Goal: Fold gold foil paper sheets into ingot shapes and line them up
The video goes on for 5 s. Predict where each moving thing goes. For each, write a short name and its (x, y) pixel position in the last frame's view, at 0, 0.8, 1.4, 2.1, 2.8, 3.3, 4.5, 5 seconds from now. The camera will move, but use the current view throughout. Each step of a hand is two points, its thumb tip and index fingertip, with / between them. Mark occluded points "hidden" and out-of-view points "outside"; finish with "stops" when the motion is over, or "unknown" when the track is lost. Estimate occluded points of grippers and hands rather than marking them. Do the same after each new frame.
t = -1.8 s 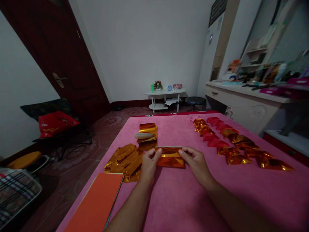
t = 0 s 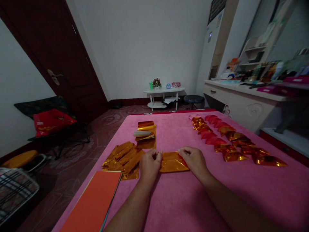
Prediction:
gold foil sheet with white back: (173, 162) (174, 165) (178, 165) (180, 158) (174, 163) (173, 160) (170, 155) (172, 156)
left hand: (162, 151)/(161, 160) (167, 159)/(170, 160) (175, 165)/(178, 162) (175, 164)/(180, 166) (173, 168)/(164, 147) (164, 153)/(165, 154) (156, 162)/(165, 163) (167, 162)/(172, 160)
right hand: (179, 150)/(180, 157) (179, 154)/(179, 157) (180, 153)/(181, 157) (163, 168)/(167, 149) (180, 156)/(179, 145) (180, 151)/(179, 151) (184, 157)/(180, 160) (187, 158)/(182, 162)

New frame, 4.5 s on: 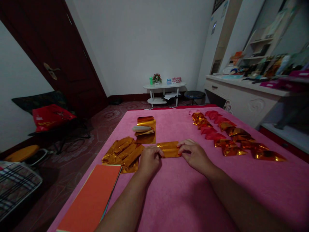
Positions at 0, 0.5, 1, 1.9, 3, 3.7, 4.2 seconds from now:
gold foil sheet with white back: (169, 150) (172, 151) (169, 151) (166, 152) (170, 152) (176, 151) (178, 151)
left hand: (156, 156)/(164, 157) (166, 156)/(171, 154) (164, 156)/(167, 156) (166, 158)/(164, 145) (161, 156)/(160, 140) (166, 155)/(162, 141) (164, 156)/(164, 142)
right hand: (183, 152)/(180, 155) (186, 153)/(181, 156) (166, 163)/(172, 144) (170, 161)/(166, 144) (180, 148)/(175, 145) (187, 140)/(184, 142) (188, 139)/(185, 141)

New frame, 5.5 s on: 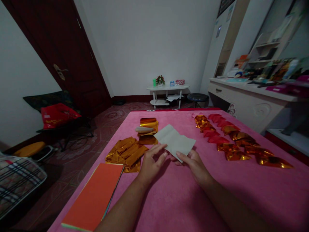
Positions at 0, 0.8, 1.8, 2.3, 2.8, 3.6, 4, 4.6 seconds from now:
left hand: (167, 153)/(168, 145) (165, 152)/(163, 147) (167, 149)/(165, 153) (169, 153)/(163, 139) (169, 155)/(162, 137) (173, 148)/(171, 149) (172, 147)/(172, 150) (168, 151)/(164, 157)
right hand: (176, 152)/(173, 150) (182, 148)/(181, 145) (184, 149)/(185, 153) (183, 149)/(186, 138) (182, 151)/(186, 137) (181, 148)/(180, 143) (182, 147)/(179, 146) (185, 149)/(185, 145)

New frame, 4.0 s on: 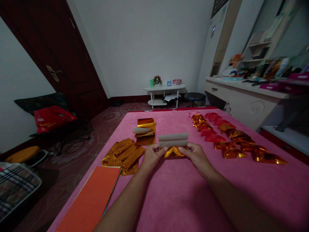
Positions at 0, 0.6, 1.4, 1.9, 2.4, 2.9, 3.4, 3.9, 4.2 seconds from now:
gold foil sheet with white back: (173, 146) (172, 148) (171, 150) (172, 149) (171, 155) stops
left hand: (169, 148)/(169, 150) (166, 152)/(162, 157) (158, 158)/(168, 156) (165, 157)/(171, 156) (162, 156)/(168, 157) (169, 167)/(172, 165) (168, 173)/(174, 170) stops
right hand: (179, 147)/(177, 146) (182, 149)/(182, 144) (188, 160)/(178, 155) (185, 156)/(178, 156) (180, 163)/(177, 165) (178, 168)/(175, 170) (179, 163)/(179, 166) (179, 163)/(179, 167) (182, 170)/(180, 170)

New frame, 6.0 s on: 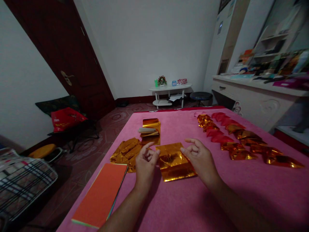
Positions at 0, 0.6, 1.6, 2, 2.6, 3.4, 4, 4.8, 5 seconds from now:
gold foil sheet with white back: (174, 161) (174, 162) (172, 162) (170, 158) (172, 158) (172, 159) (171, 151) (170, 155) (171, 155)
left hand: (159, 150)/(154, 143) (167, 156)/(166, 151) (166, 161)/(167, 150) (165, 156)/(167, 155) (164, 156)/(161, 153) (162, 155)/(165, 156) (166, 156)/(169, 154) (166, 162)/(168, 164) (169, 166)/(170, 163)
right hand: (182, 148)/(184, 141) (179, 152)/(178, 147) (176, 159)/(175, 150) (177, 155)/(175, 154) (180, 152)/(184, 148) (181, 151)/(181, 152) (184, 154)/(179, 155) (182, 160)/(177, 163) (185, 161)/(179, 164)

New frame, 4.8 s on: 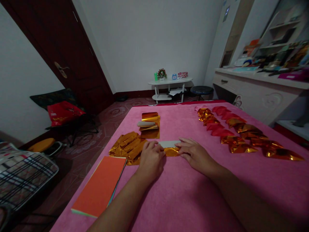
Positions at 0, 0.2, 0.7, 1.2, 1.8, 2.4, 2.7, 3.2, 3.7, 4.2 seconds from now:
left hand: (165, 155)/(168, 157) (168, 159)/(170, 156) (170, 163)/(172, 153) (166, 155)/(169, 154) (167, 154)/(171, 157) (167, 154)/(170, 144) (166, 152)/(167, 143) (168, 157)/(170, 150) (167, 151)/(166, 152) (166, 152)/(165, 150)
right hand: (182, 153)/(176, 156) (185, 154)/(179, 157) (176, 166)/(165, 150) (186, 155)/(180, 153) (184, 155)/(179, 152) (181, 150)/(178, 148) (179, 151)/(180, 154) (180, 155)/(178, 154) (180, 153)/(182, 158) (180, 152)/(186, 158)

